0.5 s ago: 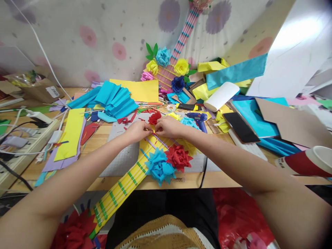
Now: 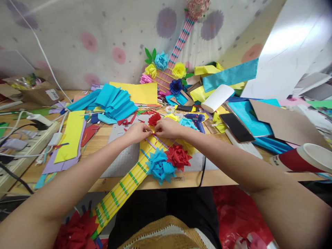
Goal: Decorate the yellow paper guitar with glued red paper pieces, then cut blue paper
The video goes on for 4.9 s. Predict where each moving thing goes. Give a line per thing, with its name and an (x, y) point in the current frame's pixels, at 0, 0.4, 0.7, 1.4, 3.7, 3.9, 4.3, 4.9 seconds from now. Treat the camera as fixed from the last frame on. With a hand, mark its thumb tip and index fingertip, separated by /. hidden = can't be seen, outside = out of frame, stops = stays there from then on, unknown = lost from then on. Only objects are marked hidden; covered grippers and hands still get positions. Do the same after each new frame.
blue hot glue gun: (197, 119) (197, 119) (197, 119) (197, 119) (185, 107) (174, 115) stops
small red paper piece: (153, 132) (153, 132) (154, 132) (155, 129) (150, 123) (152, 124) stops
left hand: (151, 133)/(151, 134) (151, 133)/(150, 135) (154, 133)/(152, 134) (153, 130)/(152, 131) (150, 125)/(149, 126) stops
right hand: (156, 133)/(157, 134) (156, 134)/(157, 135) (157, 133)/(156, 134) (157, 130)/(157, 130) (182, 114)/(185, 116) (171, 124)/(174, 122) stops

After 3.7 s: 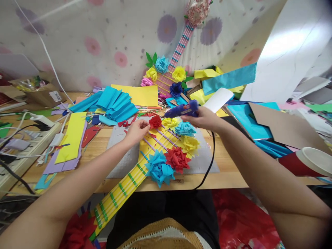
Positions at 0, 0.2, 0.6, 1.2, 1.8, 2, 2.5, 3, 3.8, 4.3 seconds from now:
blue hot glue gun: (184, 110) (174, 117) (174, 117) (174, 117) (175, 116) (178, 114) (204, 112) (197, 122) stops
small red paper piece: (150, 125) (152, 125) (152, 126) (153, 126) (153, 125) (153, 125) (145, 111) (148, 114) stops
left hand: (150, 127)/(149, 128) (151, 127)/(150, 127) (152, 127)/(151, 127) (152, 127)/(151, 128) (153, 128)/(152, 127) (152, 127)/(151, 127) (148, 112)/(145, 113) (150, 117)/(147, 116) (145, 116)/(142, 117) (147, 115)/(147, 116)
right hand: (181, 117)/(185, 118) (170, 126)/(173, 124) (170, 126)/(172, 123) (171, 125)/(173, 123) (172, 124)/(174, 122) (174, 121)/(177, 120) (197, 117)/(199, 120) (199, 116)/(203, 114) (157, 117)/(149, 116) (158, 127)/(150, 126)

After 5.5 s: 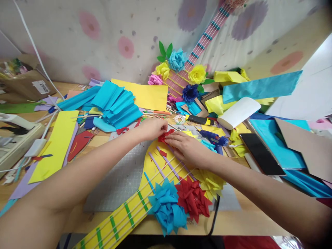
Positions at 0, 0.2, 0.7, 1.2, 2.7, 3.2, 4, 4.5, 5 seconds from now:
blue hot glue gun: (215, 139) (215, 139) (215, 139) (215, 139) (215, 139) (215, 139) (215, 139) (220, 133) (210, 137)
small red paper piece: (162, 153) (162, 153) (162, 153) (162, 153) (164, 153) (162, 151) (161, 149) (158, 146) (160, 147)
left hand: (164, 131)/(165, 133) (168, 126)/(165, 131) (169, 113)/(168, 124) (165, 115)/(166, 123) (161, 153)/(162, 155) (161, 151)/(160, 151) (159, 149)/(157, 147) (159, 147)/(156, 145) (160, 149)/(160, 149)
right hand: (171, 148)/(162, 144) (171, 148)/(163, 144) (171, 148)/(163, 145) (171, 147)/(164, 145) (201, 143)/(197, 143) (245, 128)/(240, 131) (213, 149)/(213, 147) (214, 140)/(217, 143) unknown

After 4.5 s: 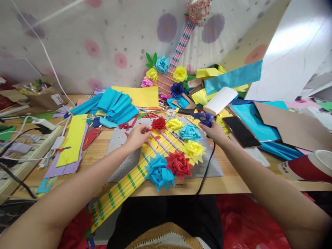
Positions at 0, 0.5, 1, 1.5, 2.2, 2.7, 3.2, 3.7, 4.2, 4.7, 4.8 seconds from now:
blue hot glue gun: (202, 118) (191, 120) (175, 123) (174, 122) (174, 122) (173, 123) (197, 109) (206, 122) (203, 127) stops

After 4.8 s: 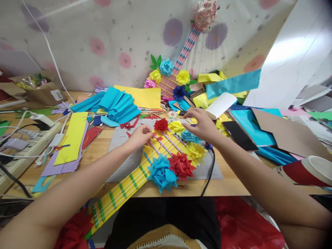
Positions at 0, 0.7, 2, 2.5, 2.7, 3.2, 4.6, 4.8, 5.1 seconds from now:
blue hot glue gun: (208, 145) (208, 145) (208, 145) (208, 145) (208, 145) (208, 145) (207, 130) stops
small red paper piece: (154, 133) (152, 134) (157, 129) (158, 127) (158, 127) (159, 128) hidden hidden hidden
left hand: (153, 135)/(152, 133) (152, 138)/(149, 134) (159, 133)/(158, 130) (159, 132)/(154, 125) (159, 132)/(154, 125) (158, 131)/(153, 124) (159, 139)/(156, 138) stops
right hand: (183, 123)/(183, 120) (157, 131)/(156, 132) (160, 127)/(158, 129) (159, 127)/(158, 129) (158, 127)/(157, 128) (160, 126)/(158, 127) (200, 135)/(202, 131) (197, 134)/(198, 133) (197, 133)/(200, 135)

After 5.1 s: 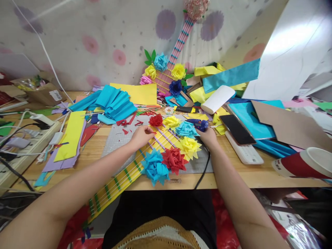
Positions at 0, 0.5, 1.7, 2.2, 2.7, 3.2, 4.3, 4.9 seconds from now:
blue hot glue gun: (200, 124) (211, 116) (171, 122) (171, 121) (170, 123) (206, 109) hidden (196, 129)
small red paper piece: (155, 133) (151, 130) (150, 130) (150, 130) (150, 129) (143, 118) (151, 109) (156, 106)
left hand: (153, 135)/(152, 134) (151, 132)/(149, 133) (151, 131)/(151, 135) (151, 131)/(151, 135) (150, 129)/(150, 134) (144, 120)/(140, 119) (150, 120)/(151, 98) (147, 113)/(149, 107)
right hand: (192, 128)/(196, 130) (202, 120)/(204, 123) (167, 131)/(170, 129) (167, 130)/(169, 125) (167, 132)/(169, 129) (200, 115)/(201, 119) (155, 117)/(152, 106) (158, 108)/(156, 105)

